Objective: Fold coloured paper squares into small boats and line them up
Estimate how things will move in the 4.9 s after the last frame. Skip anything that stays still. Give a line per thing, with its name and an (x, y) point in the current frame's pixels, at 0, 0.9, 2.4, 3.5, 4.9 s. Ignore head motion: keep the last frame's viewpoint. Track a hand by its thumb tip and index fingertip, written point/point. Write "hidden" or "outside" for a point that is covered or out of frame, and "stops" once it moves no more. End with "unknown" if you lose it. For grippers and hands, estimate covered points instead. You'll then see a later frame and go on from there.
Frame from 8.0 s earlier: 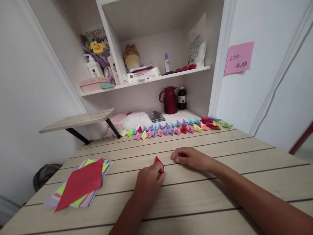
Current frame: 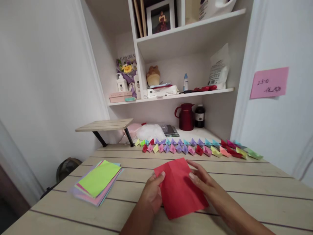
red paper square: (180, 187) (175, 184) (180, 181) (178, 184) (184, 192)
left hand: (165, 172)/(166, 170) (165, 175)/(164, 170) (172, 175)/(172, 175) (175, 178)/(177, 181) (177, 193)/(184, 198)
right hand: (192, 172)/(187, 162) (185, 190)/(184, 188) (190, 183)/(192, 183) (195, 172)/(188, 177) (199, 200)/(200, 203)

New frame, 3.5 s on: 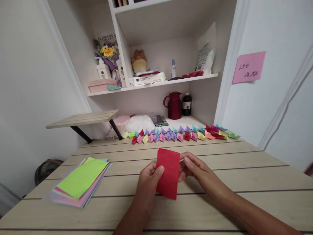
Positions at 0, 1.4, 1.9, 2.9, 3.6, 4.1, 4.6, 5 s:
red paper square: (168, 172) (174, 179) (177, 180) (179, 179) (178, 178) (170, 177) (189, 183) (194, 186)
left hand: (165, 166)/(166, 169) (167, 181)/(174, 184) (167, 198)/(178, 195) (175, 197)/(182, 193) (177, 181)/(178, 187) (165, 167)/(165, 173) (166, 174)/(173, 173) (186, 202)/(187, 185)
right hand: (184, 159)/(178, 164) (188, 183)/(189, 186) (185, 174)/(188, 174) (186, 182)/(191, 177) (179, 169)/(177, 168) (176, 186)/(172, 178) (188, 176)/(192, 181) (186, 172)/(186, 177)

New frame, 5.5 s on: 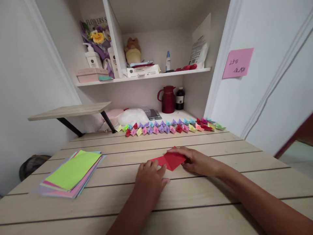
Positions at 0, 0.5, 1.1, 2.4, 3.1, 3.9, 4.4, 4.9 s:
red paper square: (170, 161) (170, 167) (169, 168) (167, 166) (164, 169) (161, 153) (160, 157) (153, 156)
left hand: (167, 181)/(166, 168) (172, 185)/(171, 177) (169, 184)/(172, 173) (166, 178)/(175, 174) (161, 184)/(169, 179) (164, 161)/(162, 159) (156, 157)/(156, 161) (147, 155)/(146, 161)
right hand: (185, 167)/(169, 153) (178, 168)/(178, 170) (170, 163)/(175, 161) (170, 162)/(168, 156) (167, 155)/(165, 162) (162, 153)/(169, 157) (161, 159)/(167, 160) (175, 141)/(170, 145)

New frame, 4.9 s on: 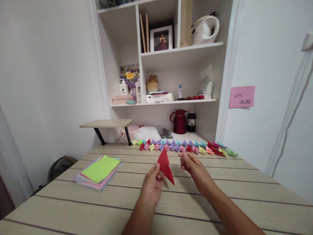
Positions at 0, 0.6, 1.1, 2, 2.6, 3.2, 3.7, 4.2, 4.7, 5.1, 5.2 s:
red paper square: (165, 166) (171, 171) (173, 172) (180, 181) (174, 191) (178, 193) (179, 194) (178, 191) stops
left hand: (161, 164)/(160, 169) (166, 168)/(164, 170) (168, 168)/(166, 171) (175, 172)/(173, 176) (167, 178)/(166, 178) (169, 187)/(173, 186) (170, 186)/(176, 187) (166, 184)/(169, 180) (172, 187)/(175, 178) (172, 186)/(170, 174) (173, 187)/(170, 176)
right hand: (184, 155)/(180, 159) (179, 163)/(171, 157) (179, 162)/(174, 162) (174, 177)/(176, 171) (181, 187)/(171, 182) (190, 192)/(178, 187) (187, 194)/(182, 192) (178, 184)/(181, 186) (177, 185)/(179, 182) (180, 183)/(177, 176) (180, 183)/(176, 176)

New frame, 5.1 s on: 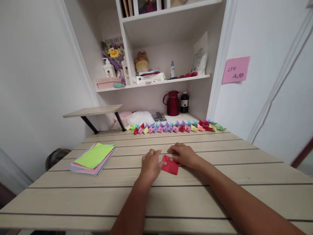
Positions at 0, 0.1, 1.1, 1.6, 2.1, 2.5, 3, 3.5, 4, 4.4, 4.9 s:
red paper square: (170, 165) (170, 165) (172, 170) (169, 160) (168, 152) (169, 150) (169, 146) (173, 141) (166, 161) (165, 157) (167, 159)
left hand: (164, 163)/(162, 153) (165, 164)/(163, 154) (171, 171)/(164, 163) (168, 158)/(166, 158) (169, 154)/(166, 153) (165, 152)/(163, 154) (165, 150)/(163, 153) (150, 150)/(153, 147) (156, 160)/(163, 164) (163, 165)/(164, 160) (164, 159)/(163, 162)
right hand: (172, 159)/(169, 153) (171, 159)/(168, 153) (171, 167)/(170, 163) (168, 158)/(167, 153) (168, 150)/(169, 152) (169, 146)/(169, 150) (166, 148)/(168, 148) (171, 141)/(174, 145) (168, 161)/(167, 163) (178, 162)/(170, 161) (172, 157)/(175, 161)

